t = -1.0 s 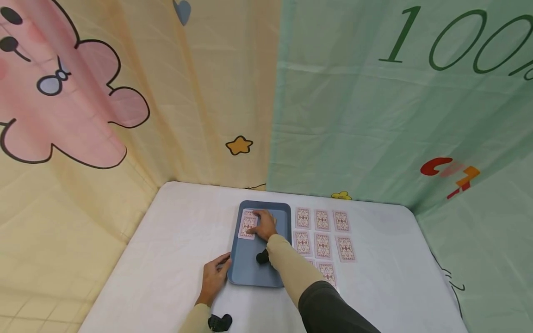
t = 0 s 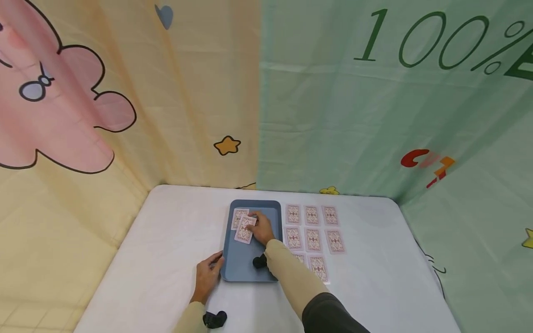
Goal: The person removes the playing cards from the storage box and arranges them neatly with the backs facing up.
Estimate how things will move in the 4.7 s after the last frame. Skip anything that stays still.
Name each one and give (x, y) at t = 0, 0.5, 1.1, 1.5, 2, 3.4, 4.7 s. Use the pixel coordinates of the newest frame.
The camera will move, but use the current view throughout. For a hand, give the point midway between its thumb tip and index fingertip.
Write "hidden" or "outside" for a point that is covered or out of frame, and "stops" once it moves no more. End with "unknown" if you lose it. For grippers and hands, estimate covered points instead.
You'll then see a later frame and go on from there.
red-backed playing card: (245, 229) (256, 233) (276, 238) (293, 243) (317, 249) (342, 272) hidden
right hand: (245, 222) (255, 225) (273, 227) (291, 232) (318, 239) (342, 261) (314, 236)

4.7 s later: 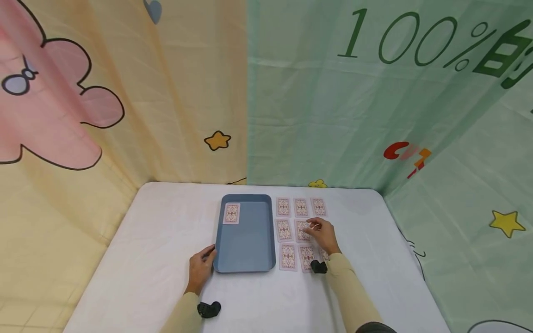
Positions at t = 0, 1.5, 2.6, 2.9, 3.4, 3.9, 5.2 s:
red-backed playing card: (232, 214) (232, 214) (232, 216) (233, 217) (245, 222) (254, 219) (316, 206)
right hand: (304, 227) (243, 210) (233, 214) (236, 213) (246, 214) (254, 209) (320, 199)

